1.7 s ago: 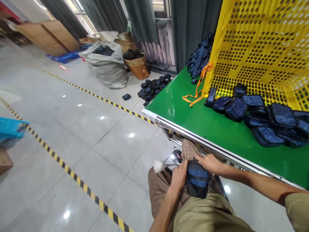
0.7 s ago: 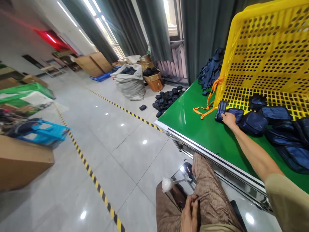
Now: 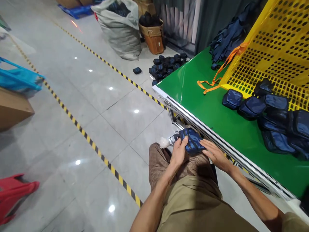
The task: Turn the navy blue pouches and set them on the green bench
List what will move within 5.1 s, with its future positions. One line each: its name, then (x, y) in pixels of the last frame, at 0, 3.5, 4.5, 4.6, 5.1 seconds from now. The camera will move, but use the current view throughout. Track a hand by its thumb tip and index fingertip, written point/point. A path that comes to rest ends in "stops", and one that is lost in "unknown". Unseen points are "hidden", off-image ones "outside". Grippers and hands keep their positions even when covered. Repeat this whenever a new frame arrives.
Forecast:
navy blue pouch: (192, 140) (170, 146) (164, 146) (163, 153) (183, 175)
left hand: (189, 135)/(190, 141) (160, 131)/(160, 138) (142, 146)/(148, 143) (138, 146)/(144, 141) (174, 165)/(176, 162)
right hand: (204, 151)/(198, 143) (174, 127)/(173, 133) (169, 128)/(170, 129) (166, 130)/(166, 129) (172, 159)/(181, 166)

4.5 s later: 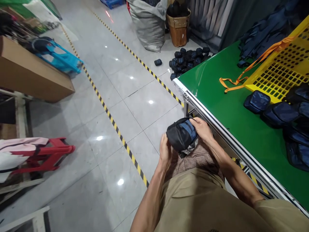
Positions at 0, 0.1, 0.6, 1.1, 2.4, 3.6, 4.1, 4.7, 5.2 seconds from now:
navy blue pouch: (182, 135) (181, 141) (198, 164) (194, 166) (201, 158) hidden hidden hidden hidden
navy blue pouch: (257, 102) (257, 102) (257, 102) (257, 102) (257, 102) (232, 106) (209, 137) (207, 137) (207, 139)
left hand: (163, 131)/(168, 130) (162, 130)/(166, 127) (190, 153)/(192, 152) (182, 150)/(181, 156) (193, 146)/(193, 147) (200, 149)/(201, 151) (205, 132)/(206, 135) (211, 148)/(210, 148) (205, 150)/(209, 155)
right hand: (189, 120)/(188, 121) (187, 121)/(186, 120) (191, 148)/(196, 156) (201, 155)/(198, 156) (205, 147)/(204, 145) (236, 116)/(233, 112) (224, 149)/(217, 145) (212, 139)/(207, 142) (220, 134)/(218, 142)

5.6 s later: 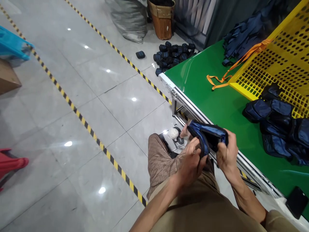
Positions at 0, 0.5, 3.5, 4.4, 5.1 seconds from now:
navy blue pouch: (207, 136) (164, 136) (174, 145) (188, 163) (185, 164)
left hand: (203, 156)/(206, 146) (151, 137)/(150, 139) (154, 134)/(160, 133) (180, 160)/(184, 152) (181, 158)/(179, 153)

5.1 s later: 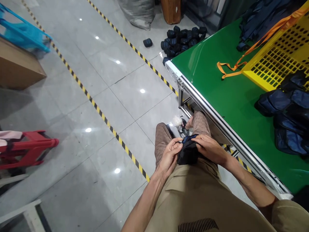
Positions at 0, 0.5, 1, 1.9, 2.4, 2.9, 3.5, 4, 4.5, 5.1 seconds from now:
navy blue pouch: (188, 150) (188, 151) (192, 150) (196, 145) (212, 5) hidden hidden hidden hidden hidden
navy blue pouch: (271, 103) (271, 103) (271, 103) (271, 103) (271, 103) (245, 112) (203, 126) (202, 129) (199, 135) (204, 132)
left hand: (184, 145)/(182, 141) (179, 143)/(173, 139) (180, 143)/(177, 140) (184, 134)/(187, 133) (181, 138)/(178, 135) (200, 136)/(199, 139) (205, 130)/(202, 137) (205, 139)/(201, 147) (200, 140)/(202, 147) (200, 146)/(204, 141)
right hand: (197, 144)/(190, 141) (195, 156)/(192, 149) (199, 137)/(201, 143) (203, 135)/(201, 134) (254, 93)/(270, 82) unknown

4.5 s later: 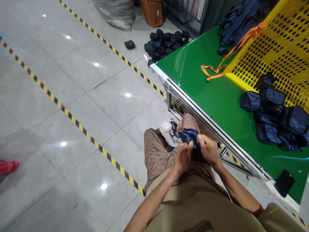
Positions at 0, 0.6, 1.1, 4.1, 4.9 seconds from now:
navy blue pouch: (190, 138) (194, 135) (158, 132) (163, 140) (189, 159)
left hand: (190, 143)/(193, 150) (190, 151)/(194, 145) (137, 134)/(140, 135) (144, 119)/(151, 122) (183, 151)/(186, 146)
right hand: (201, 134)/(198, 141) (198, 141)/(196, 133) (151, 140)/(147, 142) (172, 117)/(169, 118) (187, 144)/(190, 151)

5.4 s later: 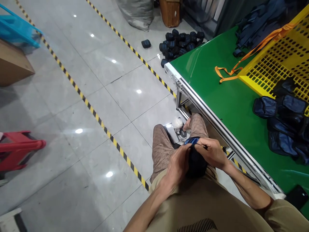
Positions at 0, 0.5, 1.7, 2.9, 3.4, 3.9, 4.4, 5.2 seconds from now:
navy blue pouch: (196, 157) (191, 158) (198, 154) (204, 68) hidden hidden hidden hidden
navy blue pouch: (265, 107) (265, 107) (265, 107) (265, 107) (264, 104) (218, 109) (201, 131) (200, 135)
left hand: (192, 151)/(192, 146) (180, 148)/(181, 155) (192, 140)/(190, 139) (184, 135)/(181, 136) (186, 138)/(184, 140) (197, 134)/(197, 139) (201, 131)/(203, 131) (196, 137)/(197, 141)
right hand: (196, 144)/(203, 152) (198, 147)/(191, 141) unknown

